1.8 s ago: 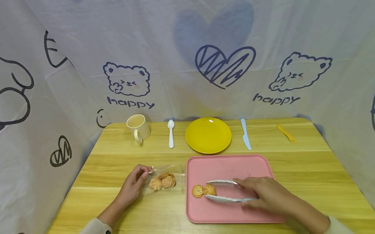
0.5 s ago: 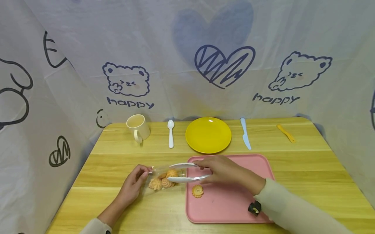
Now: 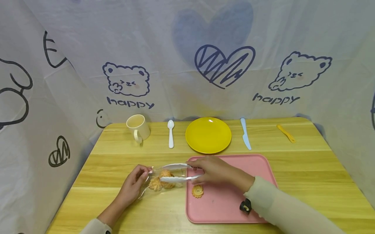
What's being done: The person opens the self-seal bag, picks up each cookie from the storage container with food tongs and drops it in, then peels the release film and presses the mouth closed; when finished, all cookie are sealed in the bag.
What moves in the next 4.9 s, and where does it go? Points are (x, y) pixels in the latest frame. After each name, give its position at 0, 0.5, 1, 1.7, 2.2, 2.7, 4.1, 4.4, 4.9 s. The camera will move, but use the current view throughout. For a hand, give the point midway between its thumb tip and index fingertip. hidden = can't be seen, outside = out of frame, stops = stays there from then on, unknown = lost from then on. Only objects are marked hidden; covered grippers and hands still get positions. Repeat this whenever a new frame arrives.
metal tongs with white tips: (185, 173) (186, 173) (185, 173) (194, 176) (205, 182) (216, 187) (220, 190) (219, 188) (208, 178)
round swirl butter cookie: (197, 191) (197, 191) (197, 191) (197, 191) (197, 191) (197, 191) (198, 190) (197, 188) (186, 178)
right hand: (188, 170) (189, 170) (187, 171) (196, 173) (207, 177) (217, 183) (221, 186) (220, 184) (210, 174)

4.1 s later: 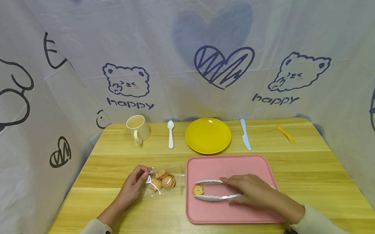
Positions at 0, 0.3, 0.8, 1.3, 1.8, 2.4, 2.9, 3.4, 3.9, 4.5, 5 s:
metal tongs with white tips: (220, 190) (219, 189) (208, 178) (194, 173) (187, 173) (187, 174) (192, 174) (208, 177) (230, 183) (266, 186) (292, 188)
round swirl butter cookie: (198, 190) (197, 188) (186, 179) (172, 174) (166, 174) stops
right hand: (221, 186) (220, 184) (210, 175) (195, 171) (190, 170) (189, 171) (195, 171) (210, 175) (231, 182) (261, 184) (285, 186)

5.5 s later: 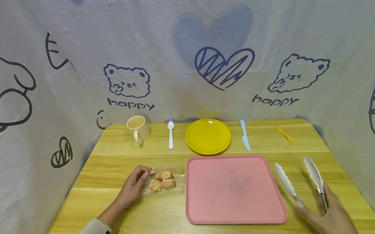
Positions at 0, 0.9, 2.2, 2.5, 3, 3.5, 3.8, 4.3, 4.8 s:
metal tongs with white tips: (308, 192) (315, 193) (308, 198) (318, 197) stops
left hand: (150, 171) (150, 170) (146, 164) (150, 160) (177, 160) (180, 163) stops
right hand: (303, 187) (310, 186) (303, 170) (279, 163) (207, 161) (183, 164) (182, 164) (179, 164) (178, 163)

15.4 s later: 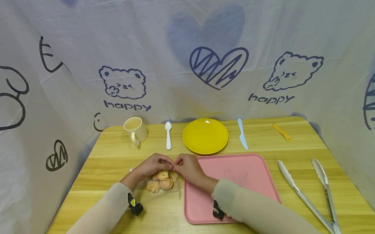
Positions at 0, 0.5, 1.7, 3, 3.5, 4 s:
thin clear release film strip: (178, 183) (178, 183) (178, 183) (179, 182) (184, 191) (191, 199)
right hand: (173, 163) (173, 163) (175, 164) (184, 178) (191, 191) (199, 202)

